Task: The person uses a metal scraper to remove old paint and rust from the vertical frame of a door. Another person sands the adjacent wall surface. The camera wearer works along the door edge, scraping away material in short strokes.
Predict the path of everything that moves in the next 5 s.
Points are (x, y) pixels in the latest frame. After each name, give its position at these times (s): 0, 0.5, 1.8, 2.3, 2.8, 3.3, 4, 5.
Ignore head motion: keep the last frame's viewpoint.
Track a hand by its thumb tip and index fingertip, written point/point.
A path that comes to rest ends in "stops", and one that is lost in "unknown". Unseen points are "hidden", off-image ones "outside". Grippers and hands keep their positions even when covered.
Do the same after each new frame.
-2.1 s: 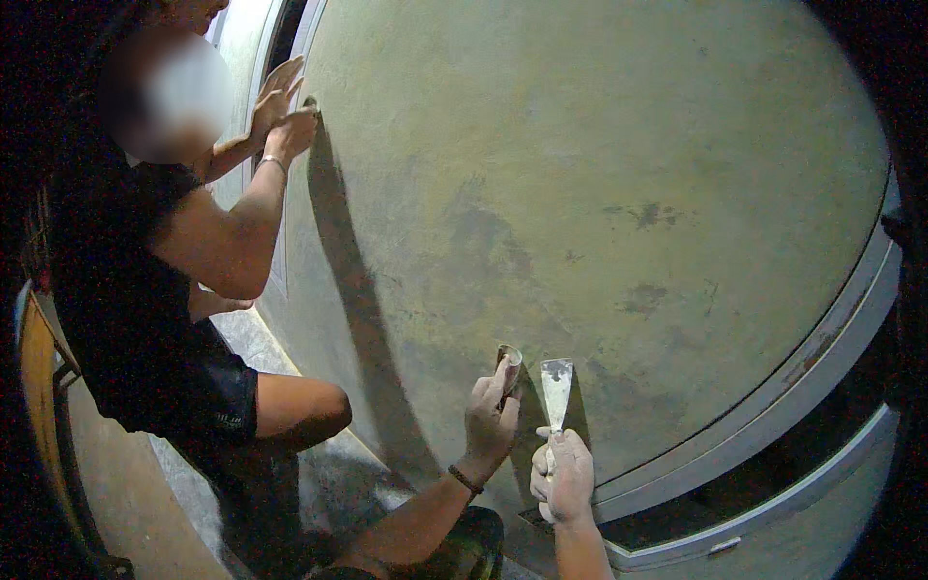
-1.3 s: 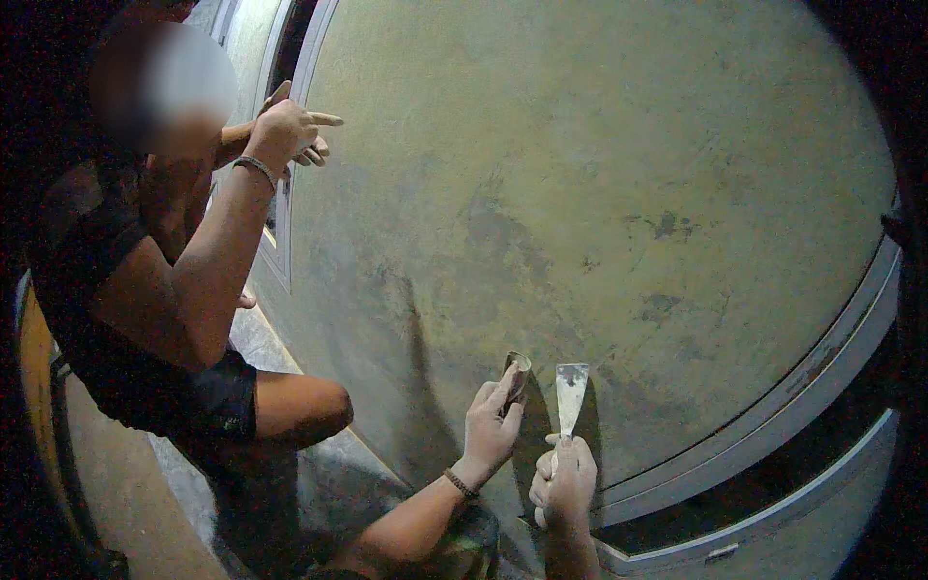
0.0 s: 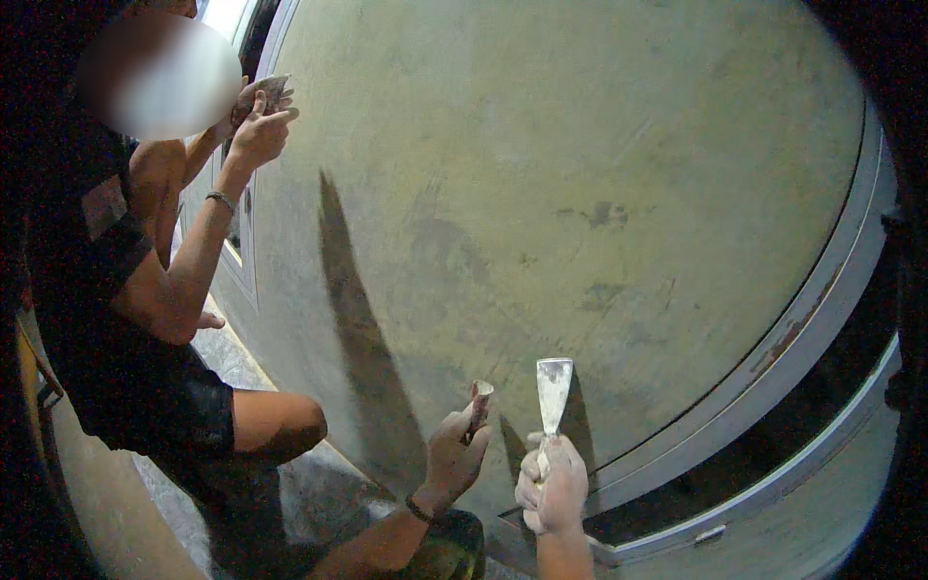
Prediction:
metal paint scraper: (552, 410) (551, 401) (573, 399) (543, 447) (547, 481) (595, 425) (556, 271) (595, 293)
folded sandpaper: (478, 406) (478, 418) (467, 433) (484, 316) (530, 339) (504, 284) (486, 324) (484, 316)
left hand: (485, 430)/(479, 409) (485, 444)/(477, 426) (470, 452)/(462, 434) (484, 341)/(480, 313) (536, 358)/(539, 341) (513, 298)/(505, 272) (496, 338)/(492, 314) (489, 338)/(488, 310)
right hand: (551, 434)/(532, 438) (558, 428)/(534, 432) (572, 431)/(550, 429) (544, 472)/(525, 475) (556, 501)/(544, 519) (597, 456)/(576, 454) (562, 298)/(540, 300) (604, 331)/(575, 327)

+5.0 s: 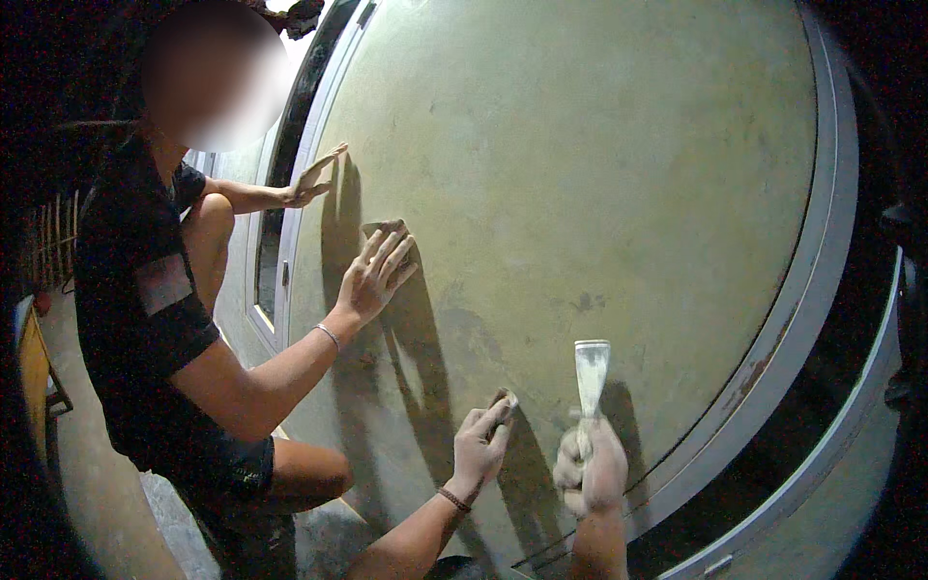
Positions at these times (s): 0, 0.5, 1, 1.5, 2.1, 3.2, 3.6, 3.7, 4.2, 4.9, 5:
metal paint scraper: (590, 391) (582, 560) hidden hidden hidden hidden hidden hidden (652, 502) (655, 472) (652, 474)
folded sandpaper: (502, 407) (450, 285) (455, 282) (447, 268) (460, 293) (480, 399) (514, 392) (532, 388) (625, 324) (607, 322) (607, 322)
left hand: (505, 425)/(505, 403) (457, 299)/(452, 282) (469, 305)/(456, 281) (465, 304)/(450, 274) (460, 314)/(457, 304) (475, 417)/(476, 405) (508, 410)/(512, 399) (528, 409)/(532, 395) (622, 361)/(638, 330) (603, 369)/(617, 330) (603, 367)/(618, 329)
right hand: (597, 420)/(574, 417) (569, 573)/(553, 579) (558, 573)/(544, 579) (557, 573)/outside (562, 573)/outside outside outside outside (647, 528)/(631, 515) (655, 495)/(636, 479) (653, 494)/(633, 480)

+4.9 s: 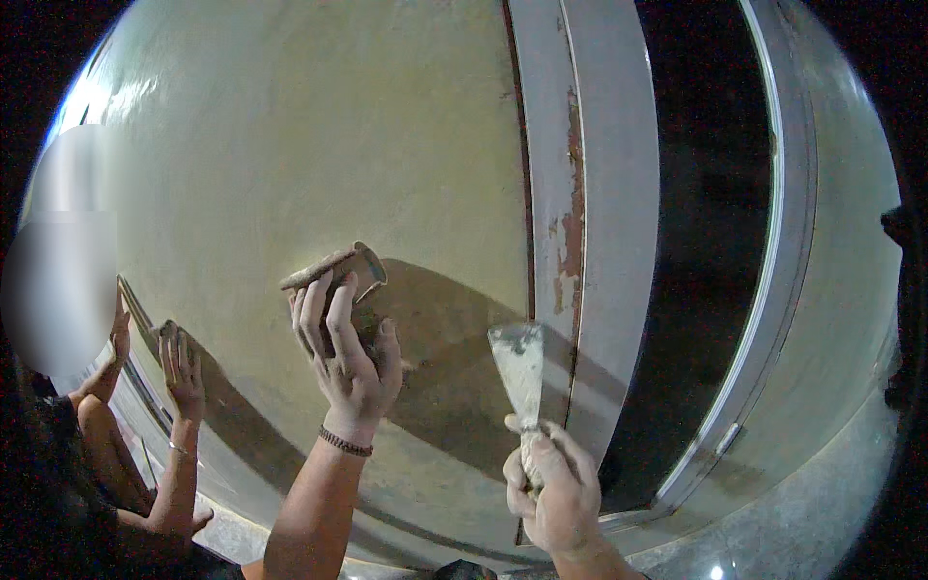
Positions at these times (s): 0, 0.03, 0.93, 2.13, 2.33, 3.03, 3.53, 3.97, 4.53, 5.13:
metal paint scraper: (525, 394) (523, 398) (520, 377) (601, 338) (590, 318) (622, 298) (609, 180) (604, 176) (601, 167) (609, 401)
folded sandpaper: (339, 274) (339, 275) (338, 272) (432, 305) (426, 292) (458, 206) (460, 195) (460, 192) (458, 189) (454, 180)
left hand: (381, 319)/(349, 275) (381, 318)/(349, 274) (384, 320)/(344, 274) (467, 350)/(448, 309) (463, 337)/(441, 299) (479, 256)/(470, 214) (489, 236)/(476, 195) (493, 239)/(479, 192) (492, 239)/(476, 189) (495, 210)/(484, 163)
right hand: (539, 424)/(508, 414) (536, 424)/(506, 415) (532, 418)/(501, 411) (616, 367)/(584, 367) (605, 340)/(573, 341) (632, 348)/(636, 324) (631, 230)/(628, 207) (631, 218)/(625, 206) (628, 210)/(624, 196) (632, 436)/(629, 417)

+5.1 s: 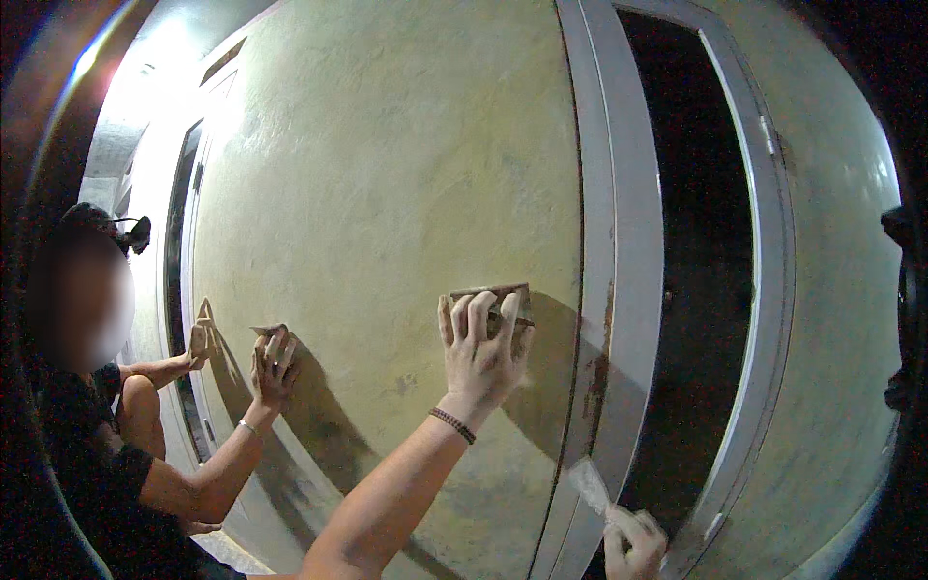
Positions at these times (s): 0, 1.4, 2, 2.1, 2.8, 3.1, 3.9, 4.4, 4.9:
metal paint scraper: (597, 496) hidden hidden hidden (608, 228) (594, 192) (605, 193) stops
folded sandpaper: (492, 307) (537, 331) (560, 248) (563, 257) (535, 232) (542, 253) (545, 258) (550, 258) (546, 249)
left hand: (521, 334)/(515, 297) (559, 350)/(569, 326) (585, 275)/(586, 253) (589, 282)/(589, 259) (557, 258)/(563, 236) (565, 277)/(578, 256) (565, 277)/(577, 256) (568, 279)/(577, 260) (563, 276)/(571, 261)
right hand: (615, 526)/(614, 510) outside outside outside (625, 283)/(627, 247) (606, 236)/(607, 210) (618, 243)/(621, 216) stops

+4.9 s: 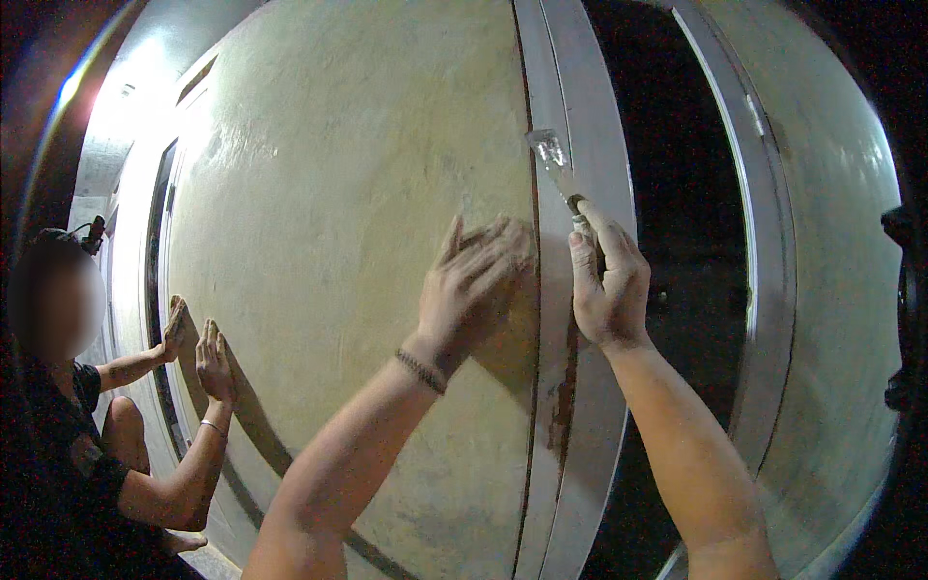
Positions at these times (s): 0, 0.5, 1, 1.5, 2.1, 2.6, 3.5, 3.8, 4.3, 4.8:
metal paint scraper: (563, 177) (542, 193) (557, 188) (540, 215) (527, 330) (528, 309) (548, 314) (542, 322) (574, 518) outside
folded sandpaper: (494, 244) (475, 323) (499, 379) (476, 381) (470, 397) (476, 399) (486, 399) (489, 399) (358, 236) (409, 517)
left hand: (515, 274)/(523, 256) (495, 343)/(505, 322) (516, 401)/(530, 382) (497, 406)/(501, 393) (487, 427)/(497, 402) (492, 430)/(502, 401) (502, 430)/(512, 404) (508, 427)/(518, 402) (386, 248)/(381, 228) (426, 526)/(422, 508)
right hand: (580, 232)/(582, 201) (562, 247)/(564, 216) (577, 244)/(577, 211) (567, 267)/(563, 238) (541, 384)/(539, 341) (548, 360)/(543, 318) (578, 346)/(563, 318) (572, 373)/(560, 338) outside outside

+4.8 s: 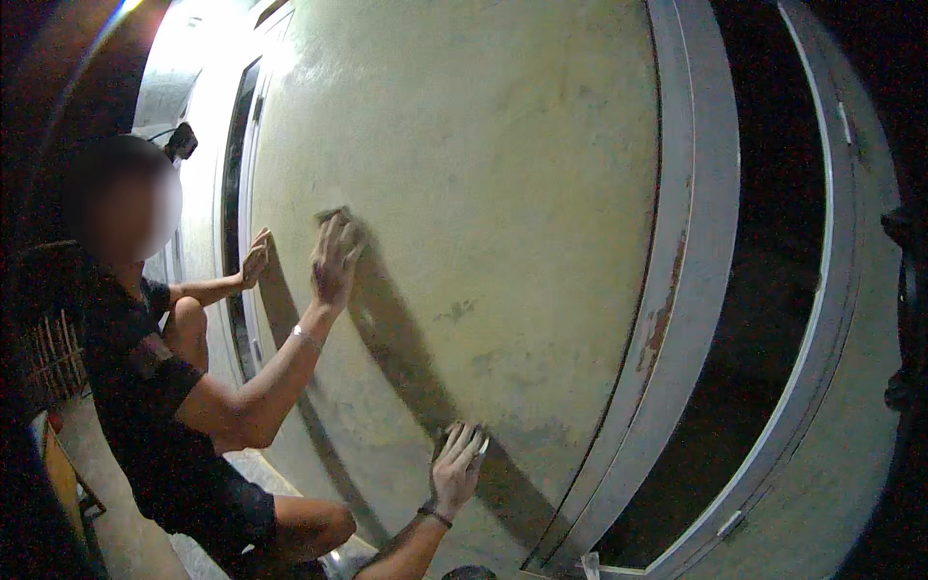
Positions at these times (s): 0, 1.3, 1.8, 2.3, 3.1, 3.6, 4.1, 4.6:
metal paint scraper: (592, 567) (615, 565) (610, 565) (775, 543) hidden hidden hidden hidden
left hand: (476, 453)/(477, 433) outside outside outside unknown
right hand: outside outside outside/(620, 579) (769, 566)/(767, 566) unknown

